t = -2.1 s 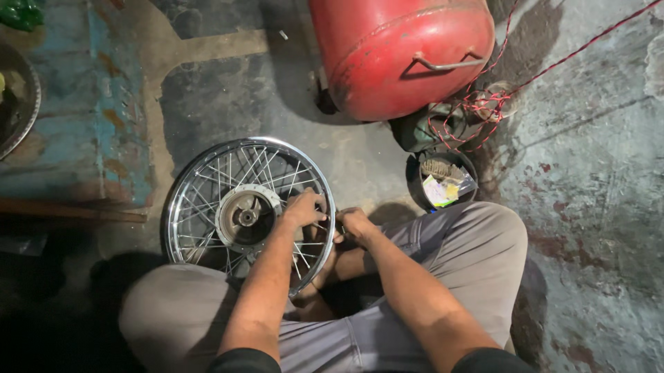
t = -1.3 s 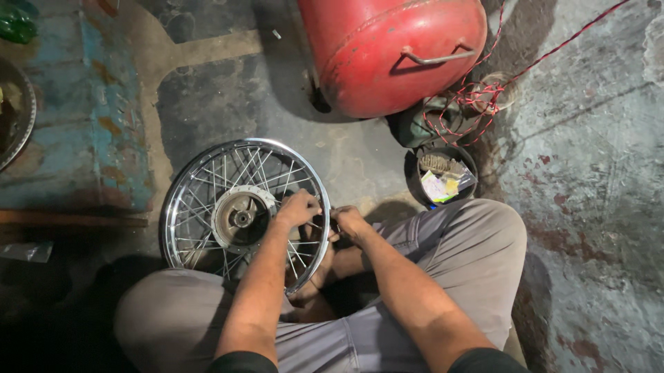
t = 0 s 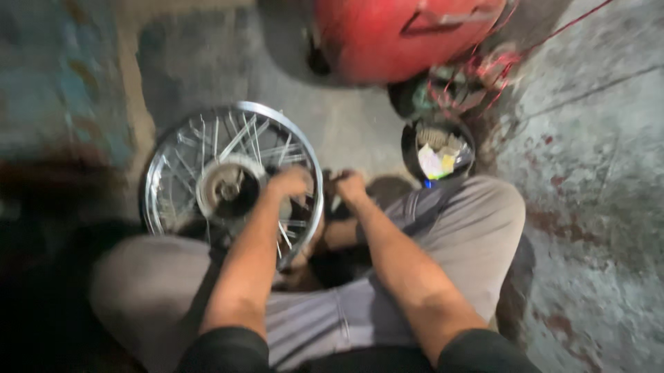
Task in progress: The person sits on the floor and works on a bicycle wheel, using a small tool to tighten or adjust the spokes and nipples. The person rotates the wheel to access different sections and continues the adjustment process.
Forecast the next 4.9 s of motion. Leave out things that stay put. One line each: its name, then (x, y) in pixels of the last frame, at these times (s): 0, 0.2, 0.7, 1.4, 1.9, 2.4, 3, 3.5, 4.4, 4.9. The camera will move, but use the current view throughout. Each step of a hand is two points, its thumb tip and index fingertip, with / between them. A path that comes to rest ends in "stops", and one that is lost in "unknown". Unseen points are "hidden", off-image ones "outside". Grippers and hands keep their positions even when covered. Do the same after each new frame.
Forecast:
chrome spoked wheel: (233, 190) (222, 198) (211, 200) (213, 200) (210, 194) (211, 190) (210, 183) (207, 181) (208, 183) (194, 182)
left hand: (315, 196)/(320, 188) (301, 187)/(302, 174) (293, 182)/(294, 177) (294, 182)/(294, 179) (292, 178)/(292, 174) (296, 170)/(292, 168) (292, 161)/(292, 163) (292, 156)/(290, 154) (303, 174)/(296, 170) (274, 178)/(269, 165)
right hand: (330, 180)/(333, 176) (319, 182)/(325, 182) (301, 171)/(300, 169) (301, 174)/(300, 171) (295, 167)/(293, 162) (299, 159)/(297, 163) (297, 154)/(295, 157) (292, 150)/(291, 154) (308, 135)/(310, 141) (320, 137)/(322, 139)

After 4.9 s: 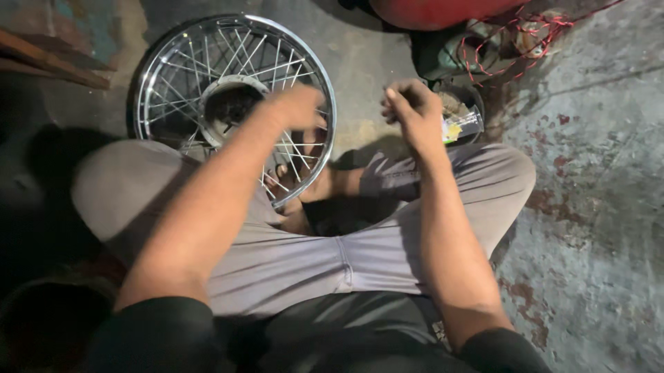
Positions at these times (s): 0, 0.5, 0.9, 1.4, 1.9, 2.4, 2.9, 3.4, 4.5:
chrome spoked wheel: (234, 114) (226, 119) (223, 124) (218, 120) (220, 121) (221, 122) (222, 121) (221, 120) (225, 102)
left hand: (319, 126)/(314, 112) (294, 102)/(295, 104) (293, 103)/(297, 100) (290, 110)/(297, 104) (301, 124)/(302, 109) (305, 119)/(304, 99) (299, 95)/(303, 91) (298, 116)/(295, 108) (259, 147)/(260, 139)
right hand: (391, 93)/(389, 96) (376, 118)/(378, 114) (364, 126)/(368, 123) (357, 134)/(362, 129) (353, 134)/(358, 129) (351, 137)/(356, 133) (354, 137)/(360, 132) (426, 114)/(425, 112) (393, 191)/(396, 182)

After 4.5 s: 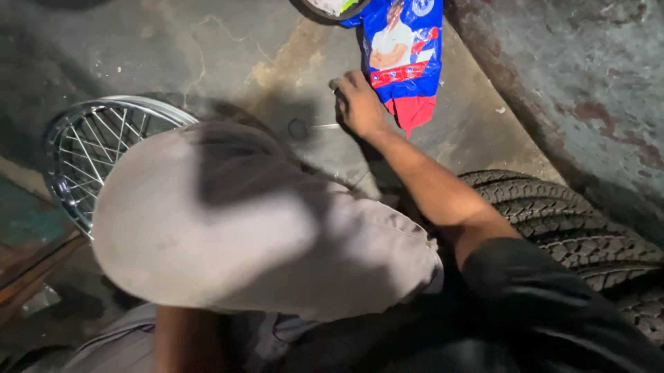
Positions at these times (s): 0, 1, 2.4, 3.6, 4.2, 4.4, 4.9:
chrome spoked wheel: (133, 171) (162, 192) (155, 192) (155, 194) (153, 196) (155, 193) (160, 185)
left hand: (200, 171)/(196, 162) (205, 162)/(201, 156) (200, 122)/(206, 118) (217, 142)/(215, 134) (214, 140)/(210, 131) (217, 140)/(214, 132) (219, 136)/(217, 122)
right hand: (341, 99)/(335, 90) (345, 111)/(347, 96) outside (220, 135)/(222, 129) (219, 137)/(218, 134) (224, 132)/(221, 128) (238, 117)/(244, 115)

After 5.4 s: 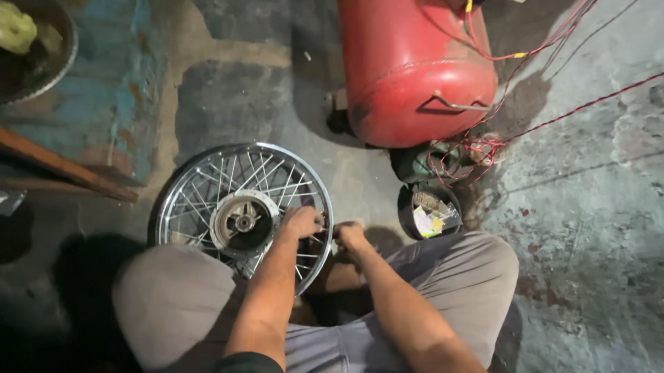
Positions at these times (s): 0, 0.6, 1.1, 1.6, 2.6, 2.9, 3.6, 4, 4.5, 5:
left hand: (322, 232)/(322, 224) (320, 231)/(321, 223) (320, 227)/(321, 224) (320, 229)/(320, 224) (320, 233)/(318, 229) (320, 240)/(312, 239) (322, 213)/(319, 211) stops
right hand: (333, 229)/(327, 229) (330, 229)/(327, 231) (330, 228)/(328, 230) (327, 228)/(329, 231) (331, 226)/(326, 227) (330, 227)/(325, 225) (330, 221)/(329, 216) (327, 212)/(325, 212) (326, 208)/(326, 209) (325, 214)/(325, 214)

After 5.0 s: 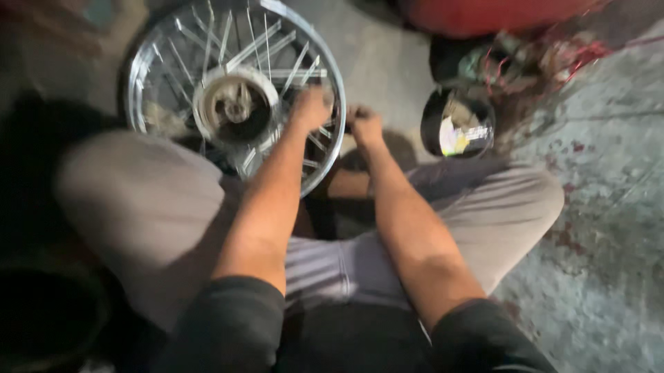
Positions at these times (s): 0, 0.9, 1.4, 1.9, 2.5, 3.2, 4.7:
left hand: (335, 105)/(330, 99) (333, 107)/(335, 101) (339, 102)/(333, 96) (331, 98)/(330, 87) (336, 100)/(333, 93) (338, 98)/(334, 95) (347, 92)/(337, 91)
right hand: (338, 108)/(338, 107) (337, 101)/(336, 95) (342, 94)/(339, 91) (406, 70)/(412, 56) (425, 126)/(430, 114) (418, 130)/(421, 116) (420, 131)/(423, 120)

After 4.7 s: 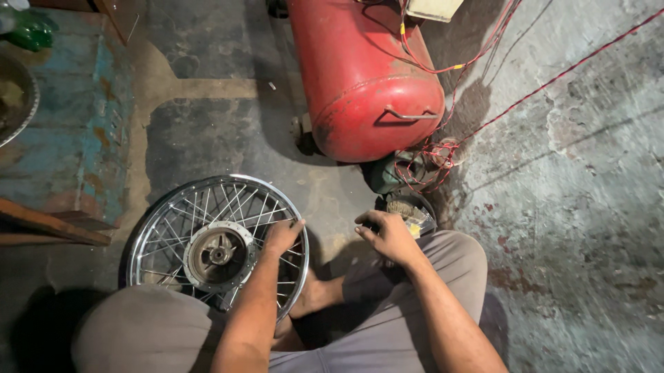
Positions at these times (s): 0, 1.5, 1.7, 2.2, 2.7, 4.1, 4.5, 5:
chrome spoked wheel: (218, 255) (262, 212) (263, 215) (269, 195) (275, 189) (275, 258) (280, 274) (282, 278)
left hand: (305, 219)/(299, 221) (259, 170)/(266, 169) (260, 174)/(266, 171) (267, 173)/(271, 173) (272, 185)/(276, 183) (294, 310)/(287, 299) (277, 256)/(275, 253) (284, 280)/(273, 264)
right hand: (360, 230)/(360, 221) (373, 221)/(374, 211) (449, 226)/(445, 217) (376, 264)/(377, 265) (360, 311)/(361, 311) (376, 332)/(377, 331) (425, 275)/(426, 276) (432, 245)/(445, 238)

